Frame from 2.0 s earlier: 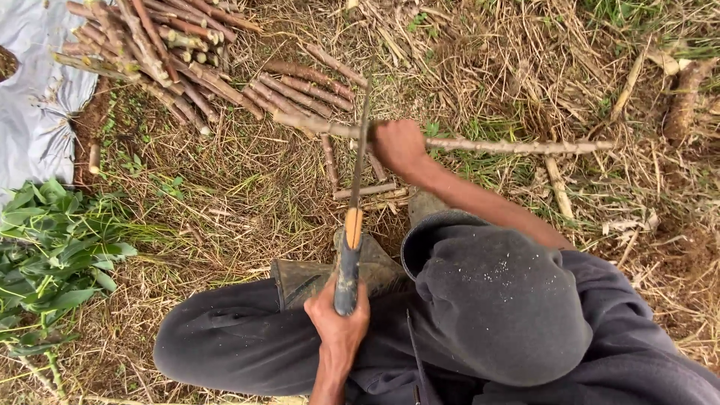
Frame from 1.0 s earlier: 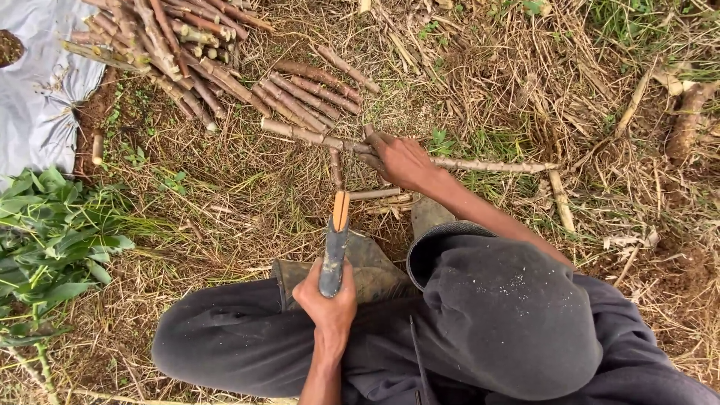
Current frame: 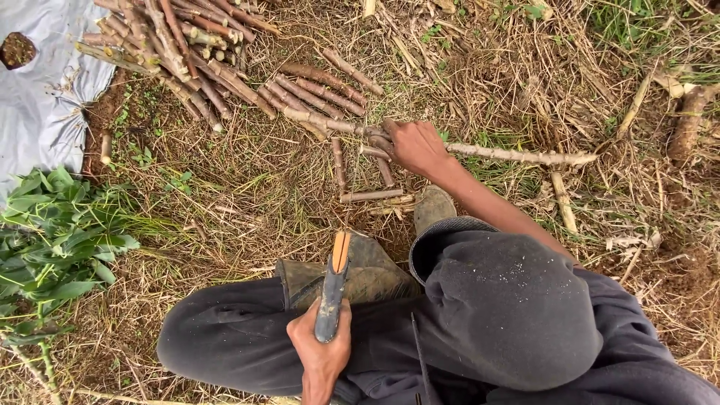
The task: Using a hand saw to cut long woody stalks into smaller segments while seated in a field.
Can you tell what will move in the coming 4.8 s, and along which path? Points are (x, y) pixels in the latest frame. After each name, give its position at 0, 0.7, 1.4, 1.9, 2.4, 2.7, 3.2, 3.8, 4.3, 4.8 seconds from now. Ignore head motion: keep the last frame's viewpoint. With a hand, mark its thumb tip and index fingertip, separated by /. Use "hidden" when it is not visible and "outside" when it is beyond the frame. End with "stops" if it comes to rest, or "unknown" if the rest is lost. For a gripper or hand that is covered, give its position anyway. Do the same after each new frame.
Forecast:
hand saw with grey and orange handle: (343, 236) (342, 206) (355, 225) (350, 224) (356, 202) (352, 191) (369, 192) (356, 191) (358, 198) (354, 193)
long knobby woody stalk: (439, 145) (442, 154) (442, 149) (448, 145) (426, 160) (425, 161) (422, 154) (419, 165) (438, 153) (422, 167)
left hand: (345, 305)/(344, 304) (344, 273)/(344, 281) (357, 290)/(354, 303) (345, 297)/(344, 300) (357, 270)/(356, 270) (354, 256)/(353, 268) (371, 263)/(364, 266) (355, 259)/(355, 260) (349, 269)/(349, 267) (351, 261)/(349, 253)
right hand: (374, 137)/(391, 127) (366, 146)/(382, 138) (388, 126)/(405, 132) (391, 123)/(412, 132) (373, 151)/(393, 156) (376, 146)/(388, 146) (392, 142)/(407, 151) (375, 151)/(395, 164) (400, 127)/(411, 147) (378, 152)/(380, 147)

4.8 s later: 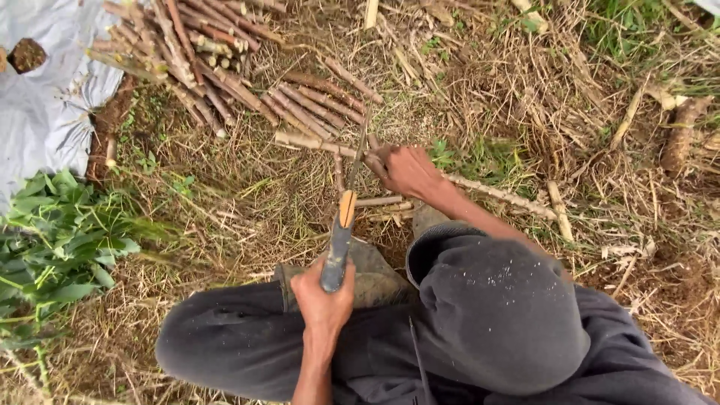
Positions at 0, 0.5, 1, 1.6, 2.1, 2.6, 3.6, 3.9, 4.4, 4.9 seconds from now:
hand saw with grey and orange handle: (349, 196) (357, 192) (365, 195) (358, 213) (361, 217) (366, 214) (342, 180) (345, 177) (349, 174) (348, 193)
long knobby woody stalk: (416, 170) (419, 165) (415, 160) (432, 154) (432, 158) (429, 155) (414, 174) stops
left hand: (347, 263)/(344, 256) (358, 254)/(353, 275) (364, 258)/(362, 271) (356, 280)/(355, 287) (360, 285)/(358, 285) (365, 282)/(359, 271) (347, 241)/(345, 259) (351, 238)/(347, 259) (354, 235)/(353, 247) (353, 259)/(352, 252)
right hand: (372, 155)/(375, 151) (380, 156)/(393, 165) (385, 149)/(397, 159) (390, 130)/(408, 150) (389, 138)/(406, 157) (395, 135)/(410, 157) (368, 166)/(381, 170) (368, 166)/(380, 169) (360, 164)/(378, 170) (362, 159)/(368, 130)

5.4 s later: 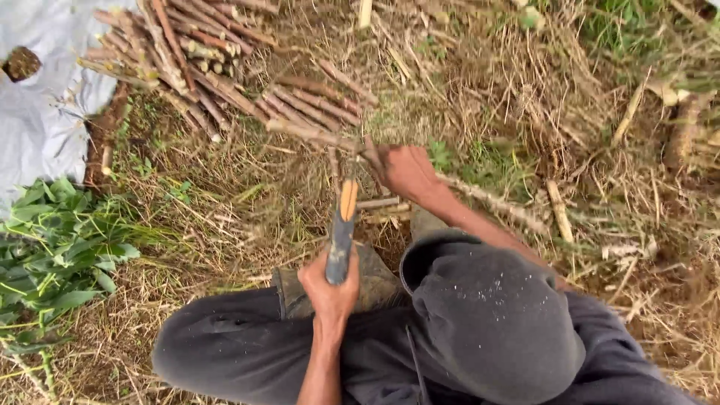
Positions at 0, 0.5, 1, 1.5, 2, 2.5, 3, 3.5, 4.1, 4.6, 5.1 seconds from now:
hand saw with grey and orange handle: (350, 185) (357, 210) (358, 205) (355, 199) (361, 191) (367, 204) (363, 218) (358, 223) (350, 177) (358, 188) (313, 178)
long knobby woody stalk: (411, 165) (438, 138) (431, 149) (423, 157) (403, 141) (437, 156) (448, 162) (451, 160) (436, 173) (436, 175) (444, 166)
left hand: (353, 249)/(352, 256) (353, 281)/(343, 306) (357, 271)/(348, 294) (356, 269)/(352, 265) (362, 258)/(355, 264) (369, 275)/(363, 265) (366, 291)/(362, 282) (357, 297)/(352, 286) (352, 240)/(349, 255) (359, 254)/(356, 269) (326, 240)/(328, 258)
right hand: (366, 151)/(371, 145) (400, 110)/(411, 118) (391, 127)/(402, 132) (380, 140)/(394, 155) (384, 136)/(392, 133) (392, 129)/(405, 154) (387, 133)/(401, 150) (393, 126)/(406, 138) (358, 151)/(372, 156) (372, 152)/(383, 160) (399, 121)/(392, 105)

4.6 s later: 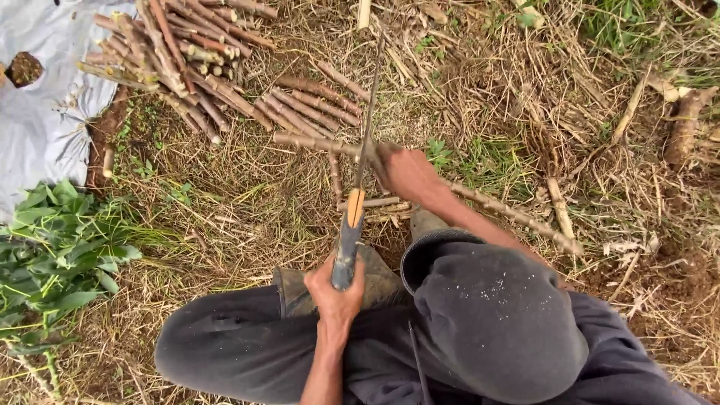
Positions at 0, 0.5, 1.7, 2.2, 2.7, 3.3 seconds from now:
hand saw with grey and orange handle: (357, 191) (312, 181) (306, 179) (347, 178) (357, 176) (334, 174)
long knobby woody stalk: (434, 179) (443, 169) (433, 72) (392, 70) (384, 65) (382, 45)
left hand: (358, 257)/(356, 272) (326, 243)/(328, 261) (323, 248)/(326, 260) (358, 246)/(357, 260) (368, 242)/(364, 261) (359, 234)/(357, 254)
right hand: (371, 156)/(382, 164) (398, 125)/(391, 110) (410, 39)/(406, 61) (384, 63)/(382, 79) (371, 65)/(376, 71) (335, 57)/(345, 64)

